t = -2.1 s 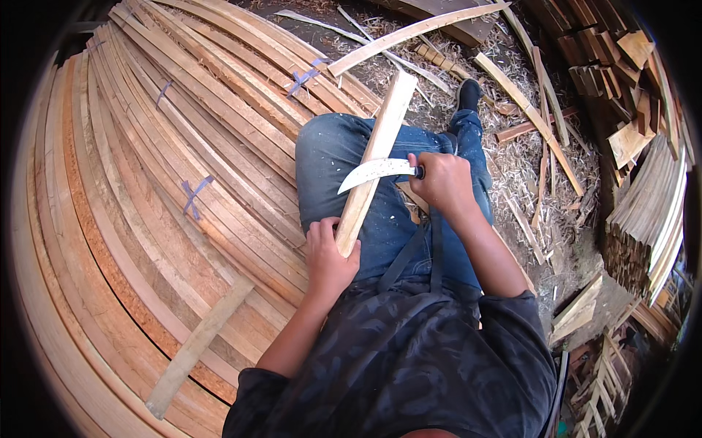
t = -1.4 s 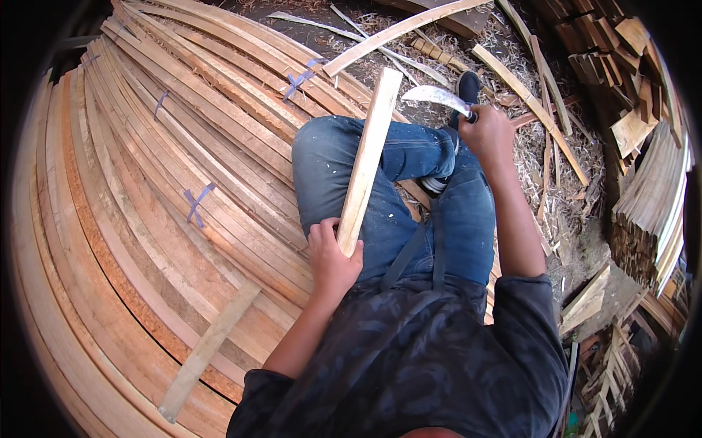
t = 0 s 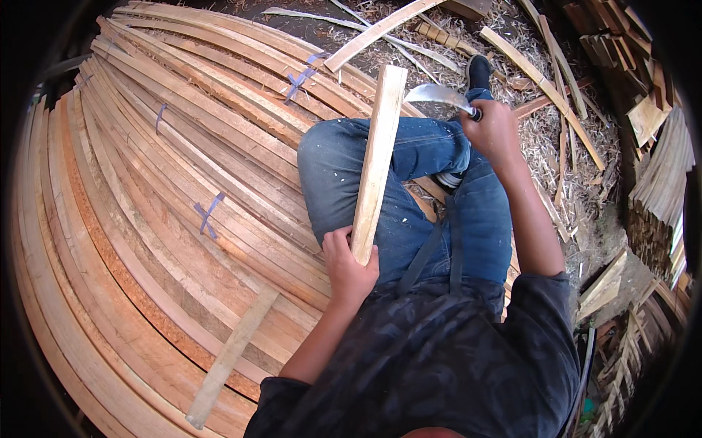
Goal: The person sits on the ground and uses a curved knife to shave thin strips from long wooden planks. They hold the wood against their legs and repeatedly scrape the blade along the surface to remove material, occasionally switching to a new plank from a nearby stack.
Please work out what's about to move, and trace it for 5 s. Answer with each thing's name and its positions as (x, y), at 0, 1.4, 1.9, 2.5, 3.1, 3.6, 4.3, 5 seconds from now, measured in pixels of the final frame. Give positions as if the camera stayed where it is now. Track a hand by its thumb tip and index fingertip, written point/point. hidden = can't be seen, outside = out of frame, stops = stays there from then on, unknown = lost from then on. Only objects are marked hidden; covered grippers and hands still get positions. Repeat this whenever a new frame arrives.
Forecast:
curved knife with dark handle: (446, 95) (419, 136) (415, 84) (422, 97) (402, 129) (464, 61) (428, 123) (416, 123)
left hand: (373, 247)/(354, 230) (383, 248)/(354, 225) (381, 248)/(351, 222) (373, 256)/(350, 226) (371, 258)/(349, 224) (371, 257)/(348, 221) (387, 244)/(359, 215) (388, 244)/(361, 217)
right hand: (463, 109)/(471, 112) (452, 145)/(455, 138) (444, 101)/(449, 97) (448, 109)/(449, 104) (437, 131)/(438, 124) (473, 90)/(479, 94) (457, 132)/(464, 131) (452, 126)/(459, 126)

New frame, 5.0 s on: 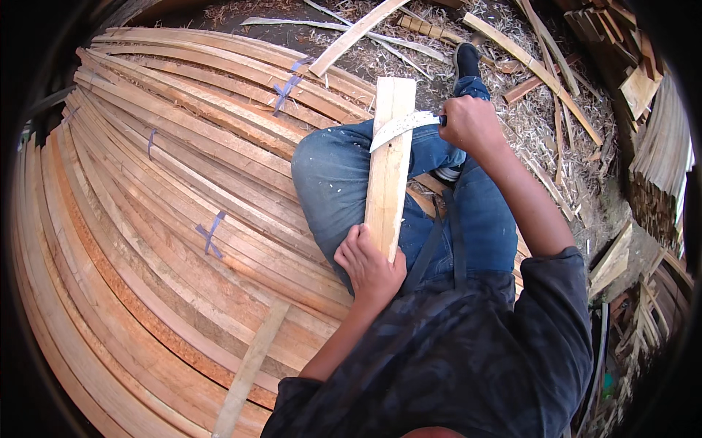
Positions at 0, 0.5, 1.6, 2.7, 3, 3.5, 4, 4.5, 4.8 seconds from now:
curved knife with dark handle: (410, 122) (472, 100) (388, 241) (451, 110) (415, 197) (499, 92) (408, 128) (407, 127) (432, 74)
pale wooden plank: (388, 169) (390, 165) (364, 186) (375, 177) (378, 179) (370, 178) stops
left hand: (394, 247)/(364, 223) (395, 247)/(365, 222) (380, 272)/(357, 251) (390, 262)/(356, 242) (394, 261)/(358, 240) (387, 257)/(356, 238) stops
right hand: (447, 122)/(454, 120) (479, 124)/(490, 130) (405, 253)/(432, 247) (459, 134)/(487, 151) (427, 212)/(462, 201) (505, 119)/(526, 139) (418, 144)/(456, 138) (417, 143)/(453, 141) (435, 93)/(465, 111)

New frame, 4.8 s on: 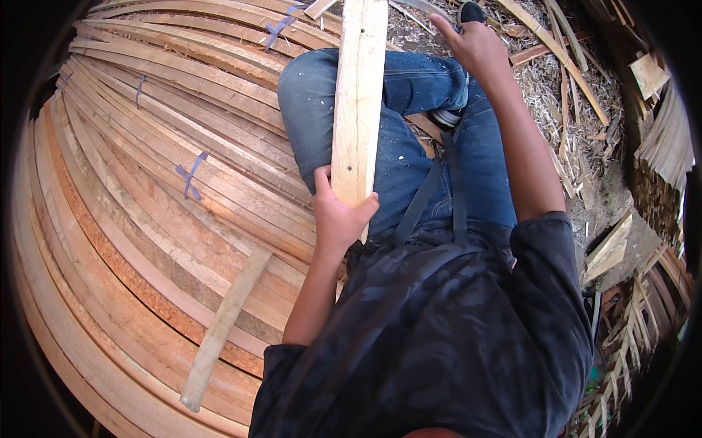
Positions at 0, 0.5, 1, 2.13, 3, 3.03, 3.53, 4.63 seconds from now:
curved knife with dark handle: (428, 8) (362, 141) (362, 120) (432, 5) (369, 13) outside (356, 157) (476, 19)
pale wooden plank: (358, 104) (345, 109) (348, 108) (343, 107) (340, 104) (342, 103) (345, 104) (358, 96)
left hand: (375, 195)/(342, 170) (346, 199)/(341, 167) (351, 197)/(338, 155) (344, 198)/(342, 165) (343, 195)/(341, 163) (342, 194)/(341, 162) (353, 191)/(342, 167) (387, 178)/(349, 163)
right hand: (431, 24)/(464, 48) (374, 152)/(413, 145) (378, 134)/(424, 121) (430, 23)/(463, 50) (379, 28)/(424, 38) (392, 13)/(434, 28) (393, 141)/(406, 141) (487, 47)/(498, 56)

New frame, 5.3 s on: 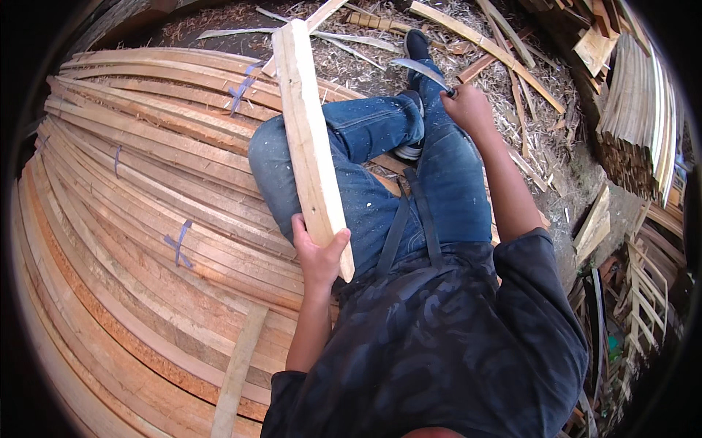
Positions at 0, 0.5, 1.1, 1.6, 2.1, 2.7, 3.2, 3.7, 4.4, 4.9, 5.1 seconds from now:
curved knife with dark handle: (427, 72) (497, 183) (506, 196) (535, 202) (559, 187) (542, 174) (546, 188) (518, 160) (531, 149) (487, 153) (481, 159)
pale wooden plank: (309, 145) (410, 79) (422, 79) (506, 189) (499, 194) (489, 185) (484, 183) (474, 175) (476, 167) (471, 160) (465, 162)
left hand: (347, 228)/(320, 215) (379, 206)/(398, 159) (388, 207)/(409, 160) (454, 230)/(454, 199) (450, 231)/(445, 200) (441, 225)/(435, 189) (436, 222)/(437, 186) (437, 215)/(439, 191) (439, 188)/(438, 205) (437, 192)/(440, 200) (437, 206)/(440, 201)
right hand: (443, 95)/(452, 99) (494, 200)/(498, 204) (497, 208)/(500, 210) (525, 210)/(522, 220) (548, 210)/(546, 215) (537, 196)/(537, 201) (542, 205)/(541, 214) (528, 184)/(529, 188) (527, 172)/(528, 177) (491, 175)/(492, 176) (490, 179)/(493, 179)

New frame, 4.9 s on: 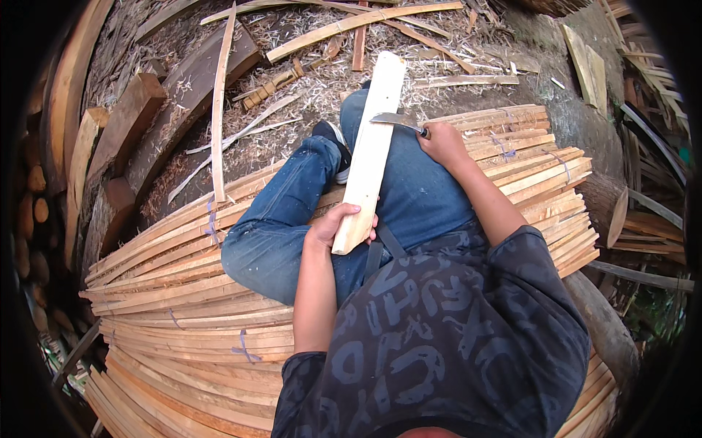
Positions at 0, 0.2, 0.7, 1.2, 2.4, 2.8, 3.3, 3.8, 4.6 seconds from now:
curved knife with dark handle: (400, 120) (395, 132) (439, 71) (403, 86) (414, 71) (391, 81) (432, 65) (459, 62) (440, 70)
left hand: (356, 205)/(379, 201) (368, 215)/(381, 201) (379, 228)/(389, 212) (373, 222)/(388, 211) (357, 222)/(380, 216) (359, 214)/(383, 207) (359, 219)/(382, 212) (363, 215)/(383, 213) (400, 225)/(388, 207)
right hand: (419, 136)/(424, 133) (417, 141)/(423, 137) (455, 89)/(462, 90) (429, 94)/(436, 93) (434, 89)/(438, 90) (420, 93)/(427, 91) (449, 86)/(454, 87) (461, 87)/(468, 95) (455, 92)/(460, 94)

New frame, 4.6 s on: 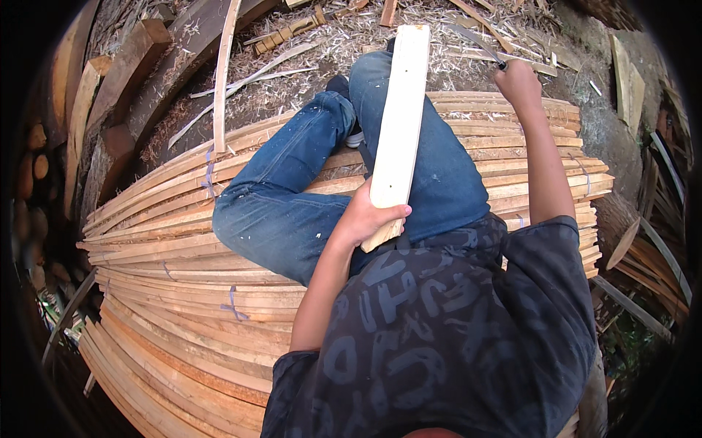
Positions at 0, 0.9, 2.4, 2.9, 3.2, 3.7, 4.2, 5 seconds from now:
curved knife with dark handle: (480, 43) (443, 75) (414, 103) (404, 111) (465, 40) (450, 23) (427, 26) (486, 10)
pale wooden plank: (399, 134) (404, 133) (389, 129) (401, 130) (396, 127) (393, 125) (388, 122) (398, 118)
left hand: (409, 209)/(399, 186) (414, 205)/(398, 171) (399, 199)/(396, 181) (406, 202)/(402, 181) (398, 201)/(399, 184) (390, 201)/(396, 188) (388, 198)/(398, 187) (394, 192)/(400, 178)
right hand: (493, 71)/(497, 73) (468, 92)/(475, 91) (446, 102)/(445, 95) (448, 97)/(457, 94) (486, 63)/(494, 66) (475, 51)/(481, 53) (458, 49)/(465, 46) (482, 27)/(493, 33)

